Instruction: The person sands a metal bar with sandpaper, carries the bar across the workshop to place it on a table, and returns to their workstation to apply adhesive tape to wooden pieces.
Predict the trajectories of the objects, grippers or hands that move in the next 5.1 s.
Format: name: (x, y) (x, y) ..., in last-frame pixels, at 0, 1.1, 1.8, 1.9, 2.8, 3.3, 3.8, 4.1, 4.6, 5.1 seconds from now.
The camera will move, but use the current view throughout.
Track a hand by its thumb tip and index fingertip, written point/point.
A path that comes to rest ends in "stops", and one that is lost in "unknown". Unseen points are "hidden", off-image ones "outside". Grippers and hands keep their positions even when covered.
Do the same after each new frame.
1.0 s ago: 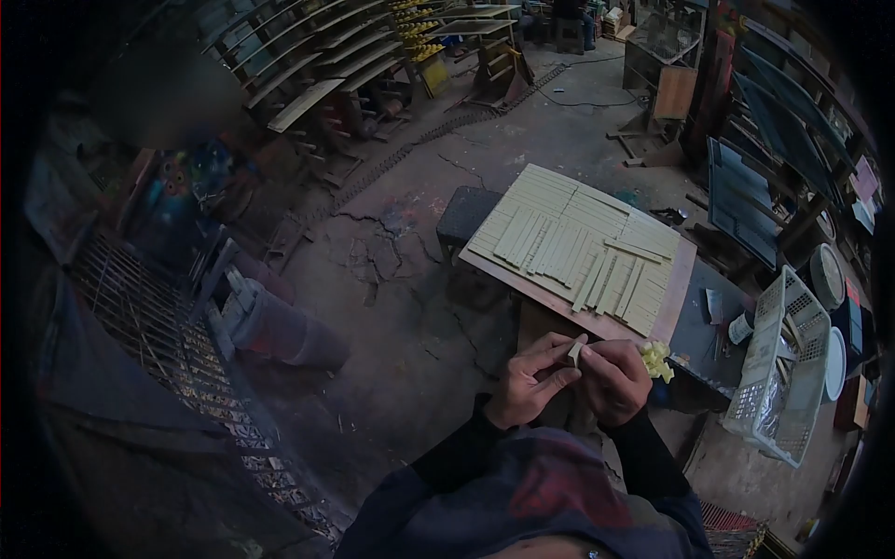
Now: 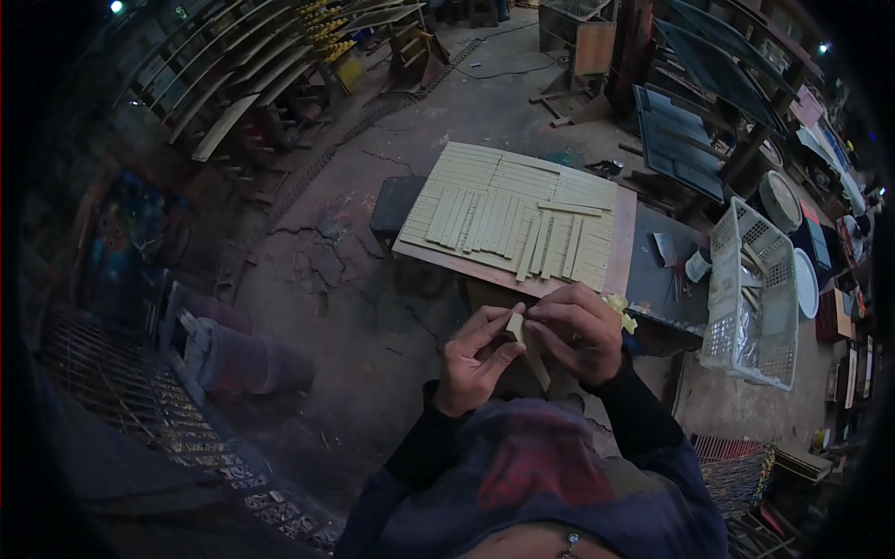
flat metal bar: (529, 349) (533, 352) (539, 391) (539, 393) (535, 363) (517, 319) (498, 283) (501, 271) (460, 282) (536, 299)
strip of yellow masking tape: (523, 341) (532, 346) (540, 388) (541, 389) (539, 359) (524, 331) (521, 341) (543, 355) (623, 366) (603, 331)
left hand: (521, 344)/(521, 304) (529, 352)/(535, 316) (533, 362)/(545, 341) (533, 362)/(547, 341) (524, 363)/(536, 337) (499, 317)/(513, 294) (482, 278)/(503, 270) (489, 264)/(507, 265) (448, 275)/(461, 275) (526, 291)/(533, 280)
right hand: (537, 327)/(541, 310) (542, 332)/(554, 326) (542, 362)/(557, 341) (546, 367)/(561, 347) (557, 326)/(561, 312) (544, 340)/(548, 325) (547, 383)/(549, 373) (570, 403)/(572, 395) (633, 368)/(643, 359) (616, 312)/(629, 298)

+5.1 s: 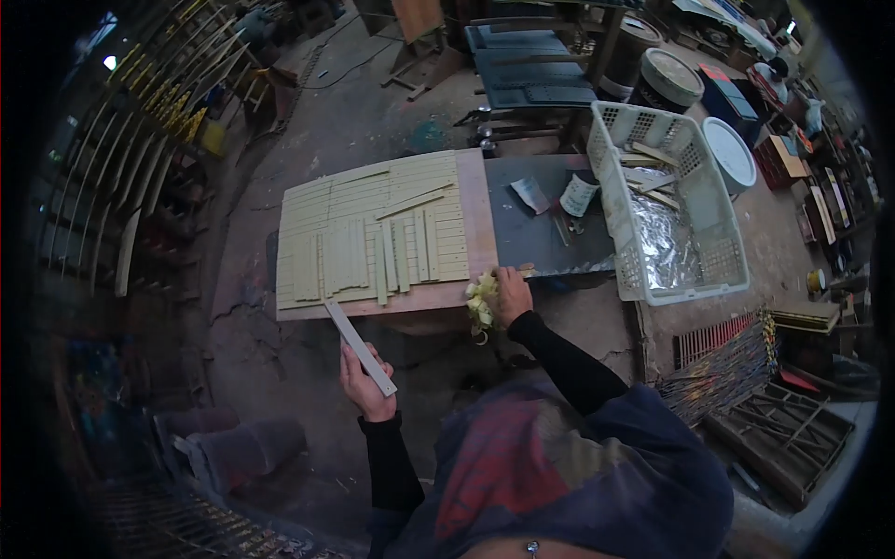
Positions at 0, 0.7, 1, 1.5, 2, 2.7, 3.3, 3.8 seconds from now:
flat metal bar: (361, 348) (616, 232) (656, 166) hidden hidden hidden hidden hidden
white plastic basket: (668, 204) (668, 204) (665, 197) (667, 195) (669, 200) (683, 184) (581, 223) (512, 198)
left hand: (343, 349)/(351, 331) (513, 317)/(524, 316) (452, 361)/(458, 357) (326, 385)/(330, 380) (312, 325)/(319, 321) (297, 296)/(301, 293) (287, 263)/(286, 256) (286, 220)/(287, 215)
right hand: (489, 295)/(496, 275) (634, 216)/(621, 219) (620, 230)/(641, 204) (633, 244)/(647, 227) (646, 246)/(650, 239) (632, 263)/(642, 246) (503, 314)/(510, 309) (422, 270)/(426, 265)

